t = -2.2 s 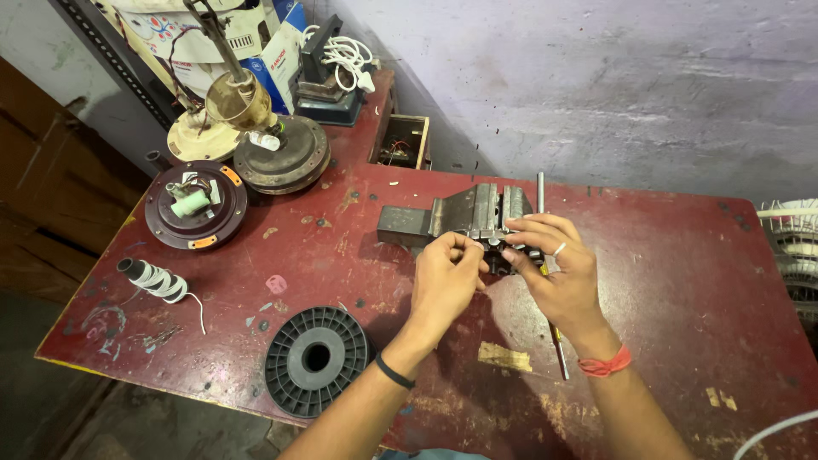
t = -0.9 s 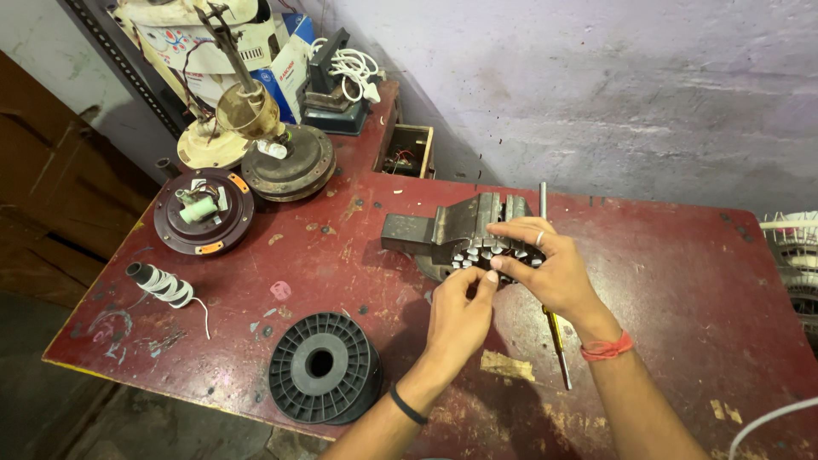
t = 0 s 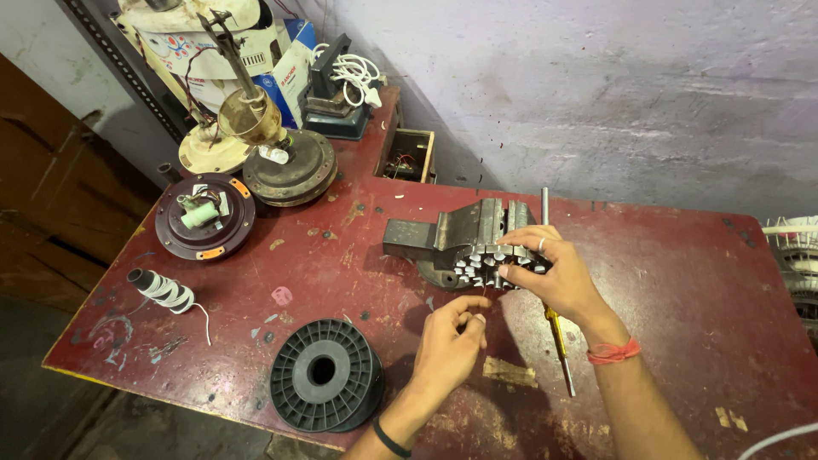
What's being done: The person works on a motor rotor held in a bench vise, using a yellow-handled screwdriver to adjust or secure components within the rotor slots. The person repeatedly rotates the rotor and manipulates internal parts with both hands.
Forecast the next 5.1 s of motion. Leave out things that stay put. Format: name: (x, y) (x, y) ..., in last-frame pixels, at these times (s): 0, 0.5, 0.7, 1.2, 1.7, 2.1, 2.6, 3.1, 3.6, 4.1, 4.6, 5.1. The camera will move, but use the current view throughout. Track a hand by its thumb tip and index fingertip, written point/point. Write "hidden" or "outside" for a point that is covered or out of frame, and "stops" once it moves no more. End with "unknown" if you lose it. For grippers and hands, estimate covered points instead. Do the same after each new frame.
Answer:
black spool of copper wire: (326, 374) (326, 374) (326, 374) (326, 374) (326, 374) (326, 374) (326, 374) (326, 374) (333, 380) (352, 340) (333, 366) (261, 359)
thin copper wire strand: (484, 294) (484, 297) (484, 297) (484, 304) (481, 312) (483, 318) hidden hidden hidden hidden hidden hidden
left hand: (479, 316)/(489, 304) (476, 324)/(490, 309) (478, 327)/(494, 312) (469, 332)/(486, 336) (466, 345)/(482, 349) (466, 359)/(480, 363) (469, 421)/(484, 416) (425, 392)/(432, 344) (370, 433)/(348, 331) (316, 320)/(312, 295) (318, 351)/(312, 308) (224, 329)/(237, 308)
right hand: (501, 273)/(501, 246) (502, 272)/(510, 251) (502, 273)/(507, 250) (503, 274)/(506, 250) (500, 271)/(507, 236) (501, 275)/(516, 238) (506, 296)/(502, 279) (495, 331)/(503, 319) (467, 429)/(467, 403) (462, 457)/(444, 435) (471, 404)/(458, 402) (543, 459)/(543, 450)

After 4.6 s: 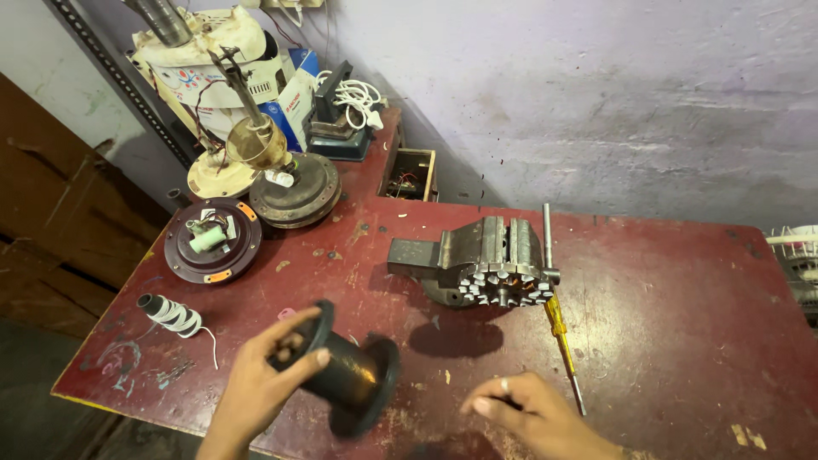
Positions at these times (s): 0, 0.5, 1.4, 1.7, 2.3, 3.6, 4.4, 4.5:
black spool of copper wire: (340, 371) (271, 367) (303, 368) stops
left hand: (326, 357)/(319, 316) (235, 338)/(247, 319) (377, 315)/(362, 298) (493, 296)/(499, 294) (516, 339)/(522, 333) (496, 261)/(485, 238) (484, 262)/(474, 248) (482, 260)/(473, 249)
right hand: (476, 408)/(464, 407) outside/(550, 454) (515, 313)/(525, 298) (508, 355)/(501, 348) (505, 303)/(500, 284) (511, 282)/(506, 252) stops

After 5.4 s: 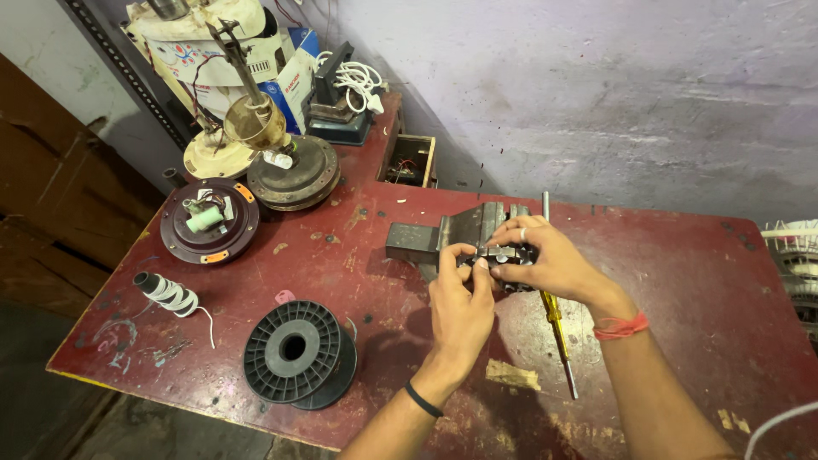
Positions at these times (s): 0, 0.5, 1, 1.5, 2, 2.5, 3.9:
thin copper wire strand: hidden hidden hidden hidden (490, 300) (512, 290) (497, 253)
left hand: (484, 260)/(476, 254) (477, 257)/(472, 252) (503, 280)/(500, 262) (486, 284)/(488, 272) (483, 287)/(487, 269) (503, 286)/(506, 268) (488, 275)/(492, 271)
right hand: (499, 275)/(492, 247) (511, 268)/(509, 243) (508, 272)/(506, 240) (519, 262)/(517, 246) (499, 310)/(495, 296) (523, 305)/(520, 291) (506, 234)/(513, 226)

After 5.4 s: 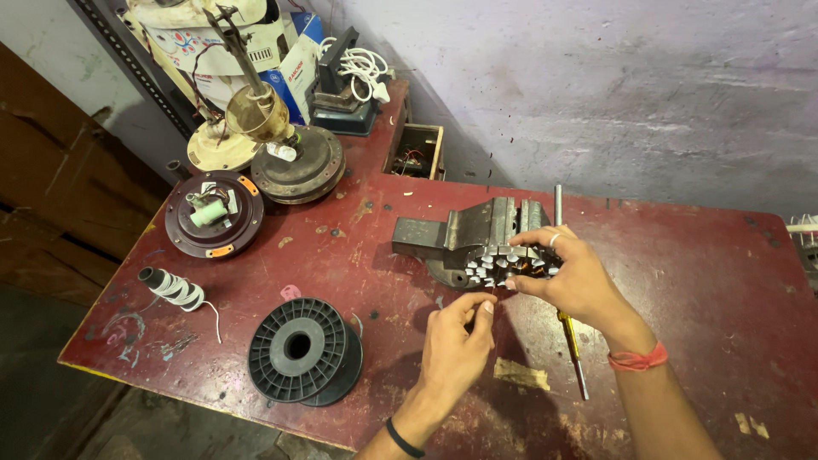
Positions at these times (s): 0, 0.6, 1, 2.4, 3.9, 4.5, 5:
left hand: (489, 302)/(495, 299) (476, 317)/(484, 299) (485, 301)/(490, 293) (481, 332)/(499, 330) outside/(508, 448) (491, 253)/(505, 219) (494, 225)/(521, 197)
right hand: (514, 284)/(514, 245) (510, 283)/(514, 248) (510, 278)/(514, 246) (513, 273)/(519, 249) (506, 359)/(512, 342) (550, 287)/(540, 274) (513, 271)/(490, 261)

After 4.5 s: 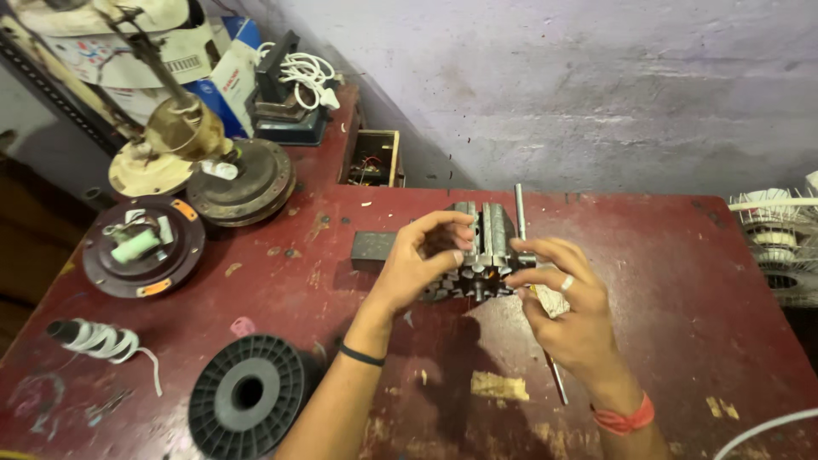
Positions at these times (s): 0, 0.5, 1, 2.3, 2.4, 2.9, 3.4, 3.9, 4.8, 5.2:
round slotted motor rotor with white inserts: (479, 276) (471, 260) (470, 258) (477, 273) (477, 272) (472, 275) (455, 280) (452, 280) (472, 278) (470, 280)
thin copper wire strand: hidden hidden hidden (482, 242) (480, 242) (483, 264) (486, 283) (466, 273) (488, 313) (493, 319)
left hand: (458, 260)/(471, 222) (460, 228)/(487, 196) (454, 245)/(483, 196) (459, 278)/(466, 251) (457, 278)/(465, 252) (460, 282)/(486, 254) (429, 245)/(470, 253) (451, 253)/(457, 238) (443, 254)/(458, 257) (433, 261)/(449, 257)
right hand: (525, 293)/(512, 280) (483, 278)/(457, 269) (474, 280)/(461, 267) (480, 226)/(486, 223) (477, 224)/(483, 221) (502, 232)/(503, 224) (491, 303)/(491, 290) (470, 297)/(477, 299) (475, 344)/(478, 344) (488, 363)/(482, 358)

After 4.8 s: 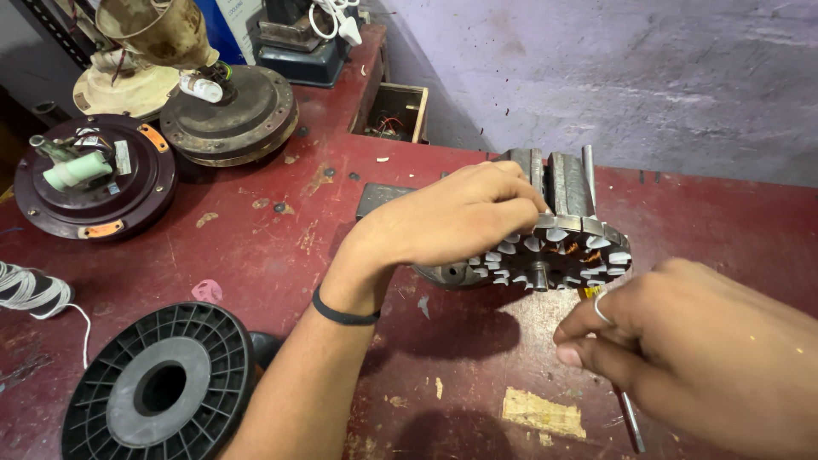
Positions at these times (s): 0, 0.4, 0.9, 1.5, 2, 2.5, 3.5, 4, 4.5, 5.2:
grey metal bench vise: (530, 179) (530, 179) (530, 179) (530, 179) (530, 179) (512, 175) (495, 119) (486, 124) stops
round slotted motor rotor with white inserts: (550, 253) (552, 253) (559, 253) (558, 253) (552, 250) (552, 246) (533, 159) (528, 172) (540, 168) (525, 164)
thin copper wire strand: (557, 304) (560, 313) hidden hidden hidden hidden (465, 239) hidden hidden hidden
left hand: (526, 208)/(539, 219) (515, 215)/(530, 216) (534, 241)/(572, 199) (543, 251)/(572, 195) (491, 113)/(481, 114) (464, 139)/(463, 151) (461, 111)/(468, 100) (476, 105)/(474, 106) (532, 216)/(500, 218) (560, 279)/(535, 301)
right hand: (563, 348)/(561, 348) (580, 378)/(563, 367) (583, 402)/(549, 386) outside/(512, 456) (647, 139)/(647, 142) (565, 167)/(549, 158) (618, 110)/(579, 102) (590, 140)/(578, 123) (541, 157)/(567, 94) (528, 179)/(526, 154)

